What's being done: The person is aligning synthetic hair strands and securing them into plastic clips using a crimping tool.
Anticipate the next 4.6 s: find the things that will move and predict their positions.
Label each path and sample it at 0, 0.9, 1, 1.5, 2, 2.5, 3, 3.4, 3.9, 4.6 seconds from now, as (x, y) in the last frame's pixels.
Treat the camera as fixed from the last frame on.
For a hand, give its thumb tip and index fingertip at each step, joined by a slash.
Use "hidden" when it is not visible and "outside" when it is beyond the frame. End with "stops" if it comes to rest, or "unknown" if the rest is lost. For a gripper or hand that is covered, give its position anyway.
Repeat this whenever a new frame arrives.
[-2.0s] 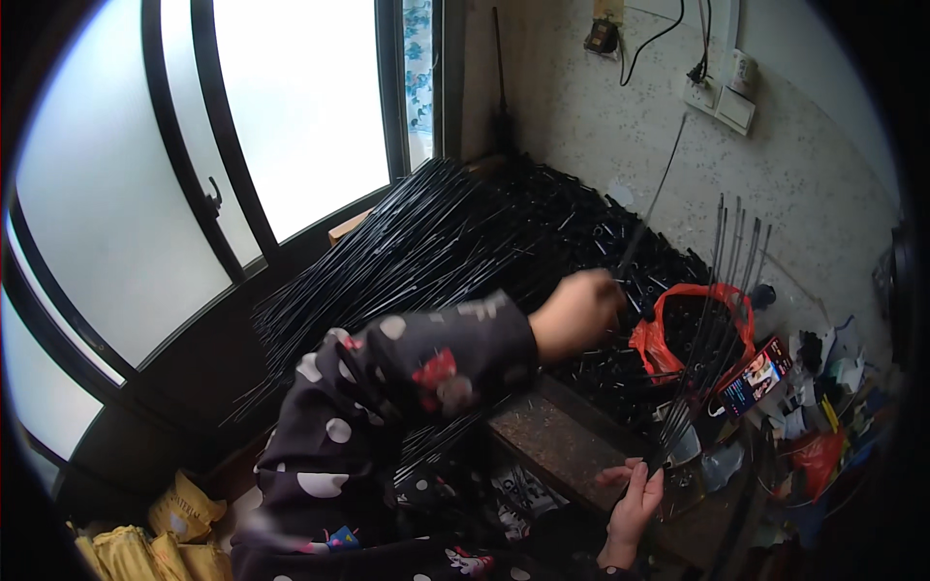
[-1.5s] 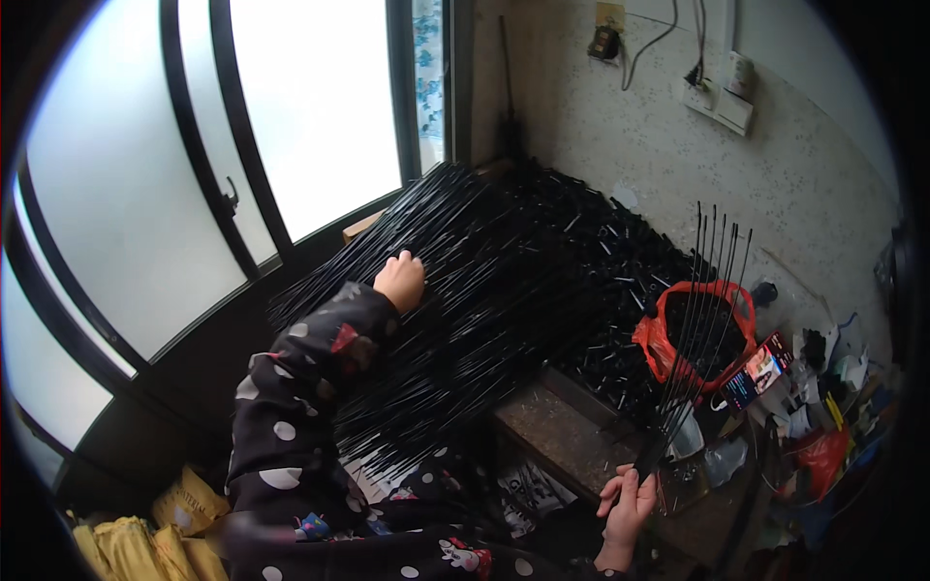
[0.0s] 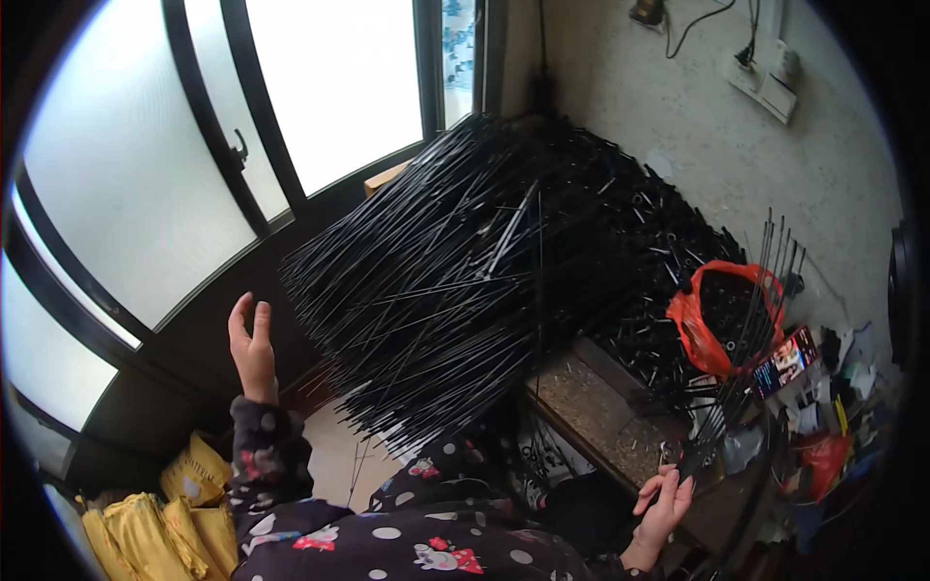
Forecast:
bundle of thin black ribs: (729, 399) (725, 397) (722, 397) (722, 380) (706, 397) (698, 373) (623, 441) (630, 440) (607, 438) (618, 436)
single thin black rib: (497, 254) (524, 213) (526, 206) hidden hidden hidden hidden hidden hidden hidden
left hand: (269, 307)/(259, 292) (539, 239)/(542, 226) (521, 226)/(519, 220) (502, 235)/(489, 197) (522, 246)/(520, 207) (695, 431)/(704, 430) (597, 471)/(615, 461) (582, 470)/(628, 462) (586, 474)/(600, 474) (591, 476)/(619, 472)
right hand: (679, 468)/(664, 469) (673, 468)/(658, 469) (673, 468)/(659, 468) (671, 456)/(657, 457) (664, 458)/(649, 459) (627, 472)/(624, 462) (706, 375)/(685, 372) (701, 461)/(655, 446) (679, 401)/(685, 395) (603, 481)/(609, 462)

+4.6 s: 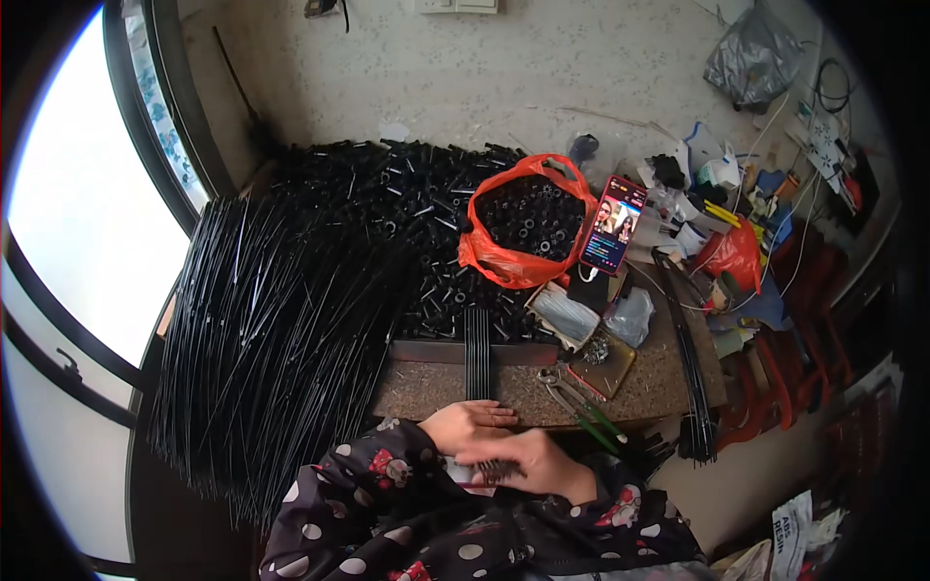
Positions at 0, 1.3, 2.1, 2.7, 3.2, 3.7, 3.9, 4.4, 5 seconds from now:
bundle of thin black ribs: (480, 407) (486, 392) (473, 393) (474, 393) (467, 387) (470, 393) (475, 388) (485, 434) (474, 429)
short silver wire: hidden hidden (540, 403) (531, 408) (523, 410) (510, 408) (501, 405) (446, 546) (493, 489)
left hand: (493, 448)/(516, 428) (509, 429)/(522, 412) (525, 428)/(533, 407) (526, 441)/(533, 410) (524, 446)/(534, 410) (522, 437)/(522, 417) (523, 430)/(518, 412) (486, 446)/(498, 384) (467, 448)/(484, 412)
right hand: (484, 462)/(476, 444) (557, 324)/(558, 319) (555, 419)/(542, 403) (542, 420)/(532, 408) (539, 415)/(524, 406) (526, 409)/(512, 398) (514, 407)/(496, 391) (493, 543)/(470, 533) (561, 318)/(563, 316)

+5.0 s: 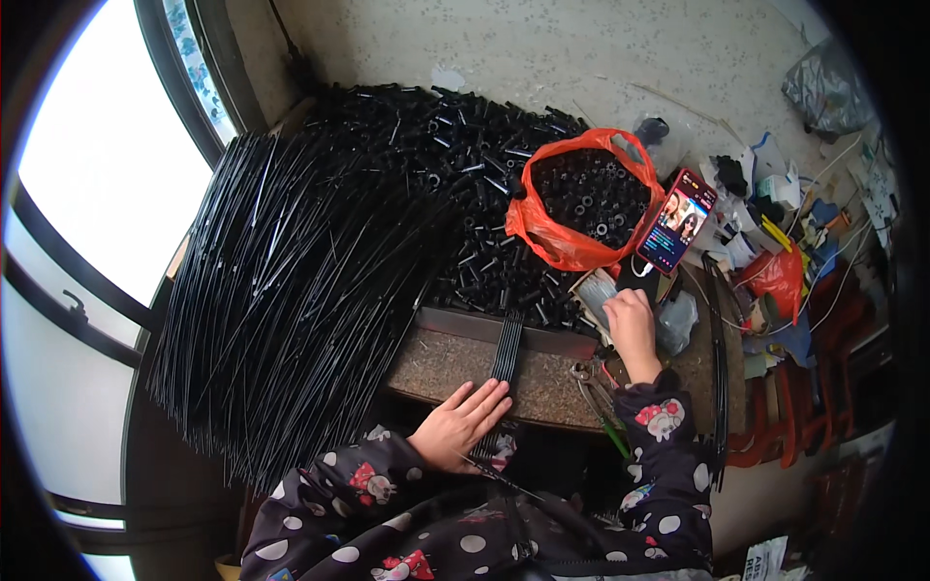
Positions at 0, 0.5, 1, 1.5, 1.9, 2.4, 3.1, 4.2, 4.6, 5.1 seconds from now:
short silver wire: (501, 481) (494, 507) (487, 534) (485, 530) (491, 516) (490, 508) (497, 518) (506, 508) (497, 499) (489, 504)
short silver wire: hidden (521, 322) (527, 326) (528, 328) (531, 328) (523, 323) (522, 324) (531, 323) (609, 307) hidden
left hand: (483, 433)/(507, 398) (488, 458)/(508, 399) (490, 462)/(508, 398) (490, 459)/(508, 398) (487, 463)/(510, 398) (486, 463)/(509, 398) (486, 459)/(510, 396) (486, 461)/(514, 396) (481, 449)/(510, 396) (483, 462)/(508, 407)
right hand: (604, 309)/(606, 307) (531, 320)/(531, 320) (551, 332)/(547, 326) (557, 339)/(550, 331) (556, 337)/(548, 329) (551, 329)/(542, 323) (544, 328)/(536, 324) (556, 329)/(550, 325) (608, 310)/(612, 309) (552, 331)/(547, 326)

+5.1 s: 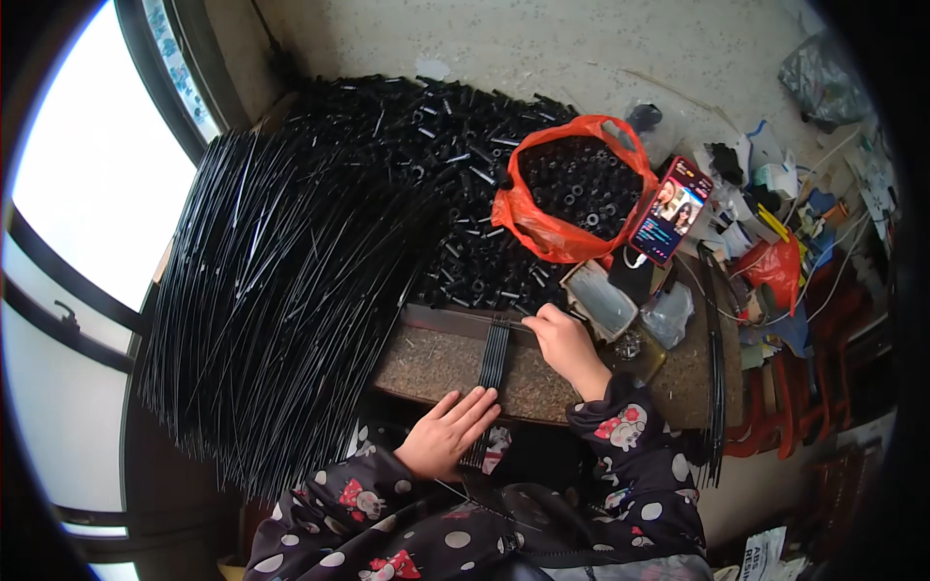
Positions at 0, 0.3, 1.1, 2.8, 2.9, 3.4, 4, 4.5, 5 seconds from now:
bundle of thin black ribs: (480, 428) (477, 427) (479, 426) (486, 397) (503, 394) (518, 445) (511, 456) (509, 440) (502, 460)
short silver wire: (511, 321) (509, 322) (506, 323) hidden hidden hidden (532, 401) (532, 390) (513, 405)
left hand: (472, 461)/(495, 405) (471, 465)/(494, 406) (469, 466)/(495, 407) (437, 355)/(467, 378) (442, 360)/(473, 381) (572, 422)/(576, 363) (482, 216)/(486, 211) (450, 154)/(451, 147) (474, 284)/(473, 275)
right hand: (538, 325)/(533, 321) (535, 328)/(529, 324) (527, 324)/(523, 319) (532, 398)/(475, 385) (569, 387)/(519, 375) (510, 425)/(498, 413) (534, 405)/(521, 401) (527, 393)/(515, 389) (524, 407)/(518, 402)

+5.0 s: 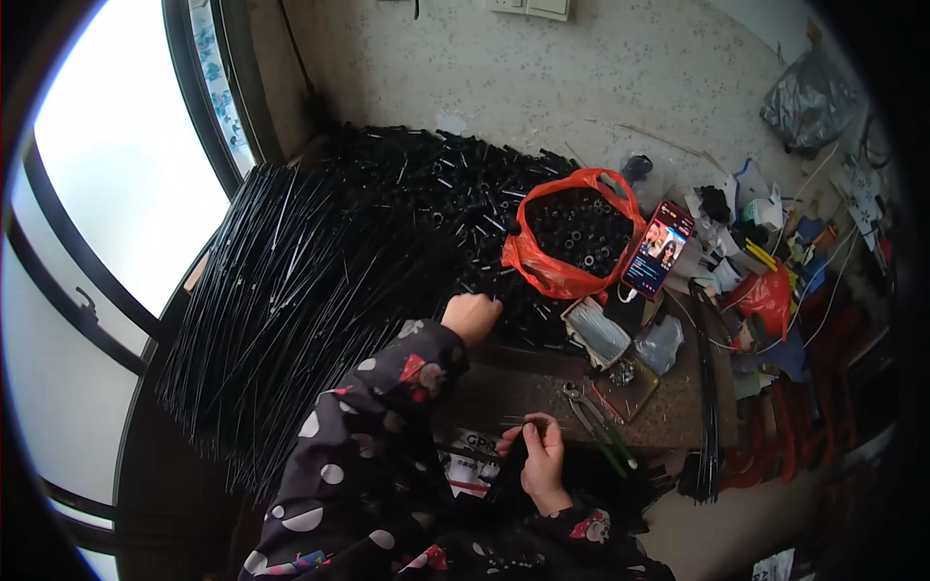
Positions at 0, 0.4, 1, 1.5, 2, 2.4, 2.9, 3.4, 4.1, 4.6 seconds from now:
bundle of thin black ribs: (509, 472) (514, 481) (493, 498) (483, 511) (485, 509) (484, 510) (482, 508) (475, 510) (482, 499) (477, 498)
short silver wire: (520, 421) (530, 432) (507, 434) (496, 438) (498, 440) (499, 438) (492, 439) (473, 469) (506, 446) (507, 442)
black plastic tube fitting: hidden (487, 398) (447, 429) (440, 429) (440, 436) (455, 452) (461, 442) (441, 441) (488, 414) (490, 419)
left hand: (487, 316)/(487, 308) (480, 393)/(481, 379) (478, 436)/(489, 427) (474, 440)/(482, 423) (478, 444)/(485, 423) (489, 453)/(486, 425) (477, 447)/(478, 433) (464, 470)/(465, 459) (501, 426)/(521, 414) (494, 434)/(485, 415)
right hand: (530, 423)/(525, 418) (535, 438)/(531, 433) (515, 438)/(511, 434) (499, 445)/(506, 435) (499, 447)/(506, 437) (498, 445)/(504, 438) (496, 448)/(489, 437) (485, 472)/(465, 466) (491, 457)/(483, 451) (491, 455)/(486, 456)

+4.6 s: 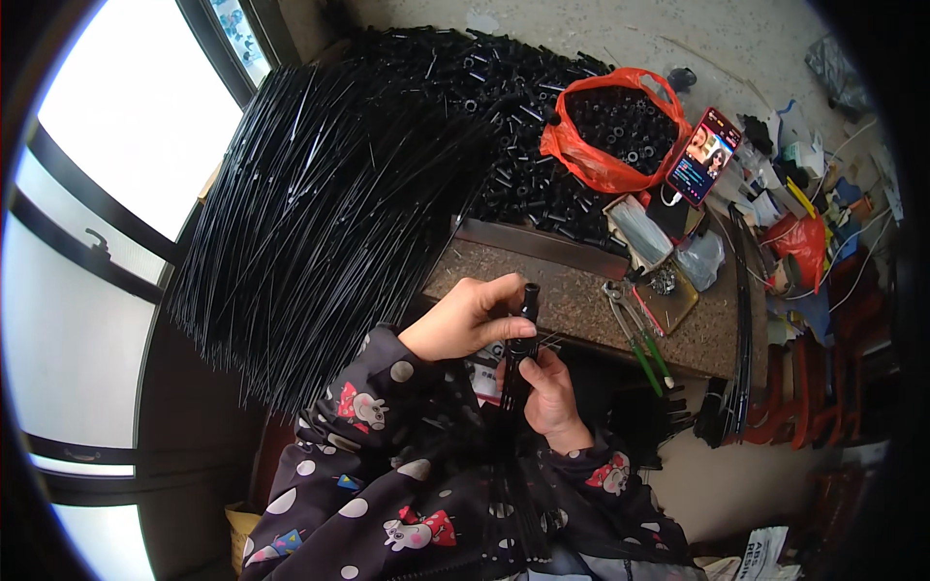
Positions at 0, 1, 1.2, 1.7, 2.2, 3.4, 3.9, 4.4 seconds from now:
bundle of thin black ribs: (509, 407) (510, 409) (515, 421) (527, 427) (542, 384) (496, 382) (497, 386) (501, 350)
short silver wire: (543, 343) (535, 354) (557, 347) hidden hidden (541, 365) (539, 354) (526, 348)
black plastic tube fitting: (527, 314) (529, 326) (543, 335) (550, 399) (597, 309) (530, 337) (524, 326) (517, 320)
left hand: (532, 329)/(523, 308) (517, 343)/(514, 329) (536, 388)/(532, 342) (519, 406)/(527, 393) (528, 369)/(539, 287) (515, 373)/(529, 339) (513, 386)/(528, 338) (527, 358)/(528, 340)
right hand: (526, 358)/(520, 359) (530, 368)/(517, 361) (539, 367)/(532, 356) (535, 408)/(522, 381) (567, 349)/(568, 337) (521, 372)/(527, 356) (514, 369)/(525, 352) (520, 353)/(537, 346)

